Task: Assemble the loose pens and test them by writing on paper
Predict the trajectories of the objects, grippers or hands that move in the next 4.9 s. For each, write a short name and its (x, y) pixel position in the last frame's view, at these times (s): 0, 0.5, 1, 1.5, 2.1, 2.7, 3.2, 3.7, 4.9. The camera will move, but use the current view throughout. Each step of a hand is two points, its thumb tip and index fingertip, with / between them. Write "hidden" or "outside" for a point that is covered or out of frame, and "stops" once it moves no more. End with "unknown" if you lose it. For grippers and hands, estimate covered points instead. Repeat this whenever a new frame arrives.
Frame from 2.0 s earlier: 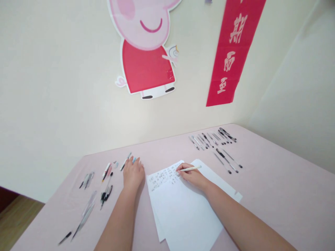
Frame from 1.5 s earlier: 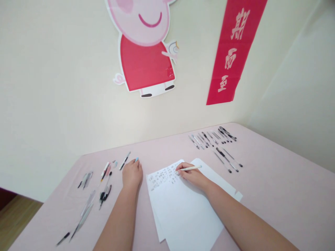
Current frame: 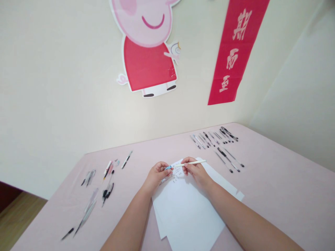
white pen: (191, 163) (189, 164) (187, 164) (187, 165) (182, 161) (183, 168) (215, 158) (218, 160) (219, 163)
light blue pen cap: (169, 168) (170, 169) (171, 171) (171, 170) (168, 168) (169, 167) (208, 151) stops
left hand: (172, 170)/(168, 167) (173, 172)/(169, 169) (175, 173)/(173, 171) (175, 174)/(172, 172) (171, 170)/(170, 168) (171, 169)/(171, 163) (161, 179)/(161, 172) (157, 185)/(153, 175) (163, 188)/(163, 176)
right hand: (184, 165)/(182, 164) (182, 165)/(182, 166) (180, 167)/(180, 169) (180, 166)/(180, 169) (187, 158)/(186, 153) (189, 169)/(190, 170) (219, 162)/(216, 162) (221, 163)/(218, 162) (195, 170)/(193, 167)

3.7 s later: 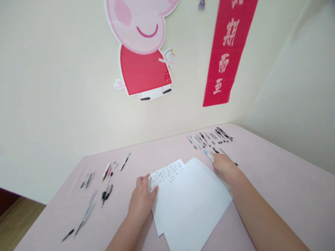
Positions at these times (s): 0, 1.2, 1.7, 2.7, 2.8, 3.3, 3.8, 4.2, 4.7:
clear pen barrel with black grip: (107, 187) (107, 187) (107, 187) hidden hidden (116, 180) (123, 178) (125, 176) (129, 177)
black pen cap: (110, 190) (110, 190) (110, 190) hidden hidden (121, 183) (129, 180) (132, 182) (134, 182)
left hand: (154, 186)/(150, 176) (160, 188)/(160, 177) (160, 186)/(159, 177) (115, 188)/(113, 191) (112, 192)/(113, 195) (118, 190)/(120, 192) (128, 187)/(128, 189) (127, 190)/(131, 188) (124, 191)/(129, 187)
right hand: (215, 163)/(213, 162) (191, 170)/(189, 167) (188, 172)/(186, 170) (174, 173)/(172, 175) stops

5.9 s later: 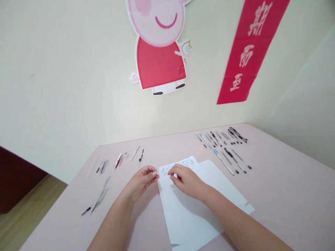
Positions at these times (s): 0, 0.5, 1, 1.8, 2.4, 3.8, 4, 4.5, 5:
clear pen barrel with black grip: (139, 169) (139, 169) (139, 169) (138, 168) (140, 162) (154, 159) (153, 160) (152, 159) (154, 160)
thin black ink refill: (140, 179) (140, 179) (140, 179) (138, 179) (144, 176) (175, 181) (175, 184) (175, 185) (173, 182)
small clear pen tip cone: (157, 175) (166, 181) hidden hidden (176, 169) hidden hidden hidden hidden
left hand: (158, 173)/(156, 172) (167, 177)/(164, 176) (137, 168)/(136, 165) (138, 170)/(136, 167) (144, 167)/(143, 168) (155, 160)/(155, 158) (155, 159)/(155, 157) (154, 159)/(155, 155) (158, 161)/(159, 156)
right hand: (173, 177)/(168, 176) (170, 182)/(168, 184) (177, 176)/(175, 176) (177, 175)/(175, 173) (177, 172)/(174, 169) (171, 176)/(170, 174) (172, 180)/(169, 179) (173, 182)/(169, 180) (170, 179)/(169, 177)

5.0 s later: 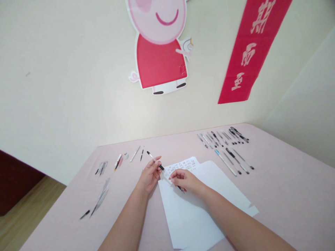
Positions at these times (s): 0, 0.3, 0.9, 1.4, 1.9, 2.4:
clear pen barrel with black grip: (155, 161) (162, 165) (159, 165) (155, 162) (155, 162) (161, 164)
thin black ink refill: (175, 184) (176, 181) (174, 175) (169, 161) (165, 161) (169, 162)
left hand: (159, 162)/(160, 157) (165, 167)/(166, 165) (163, 166)/(161, 165) (158, 162)/(156, 162) (158, 162)/(156, 161) (163, 164)/(162, 163)
right hand: (172, 181)/(171, 179) (171, 176)/(175, 173) (179, 164)/(179, 170) (184, 177)/(185, 176) (184, 180)/(182, 179) (181, 172)/(177, 172)

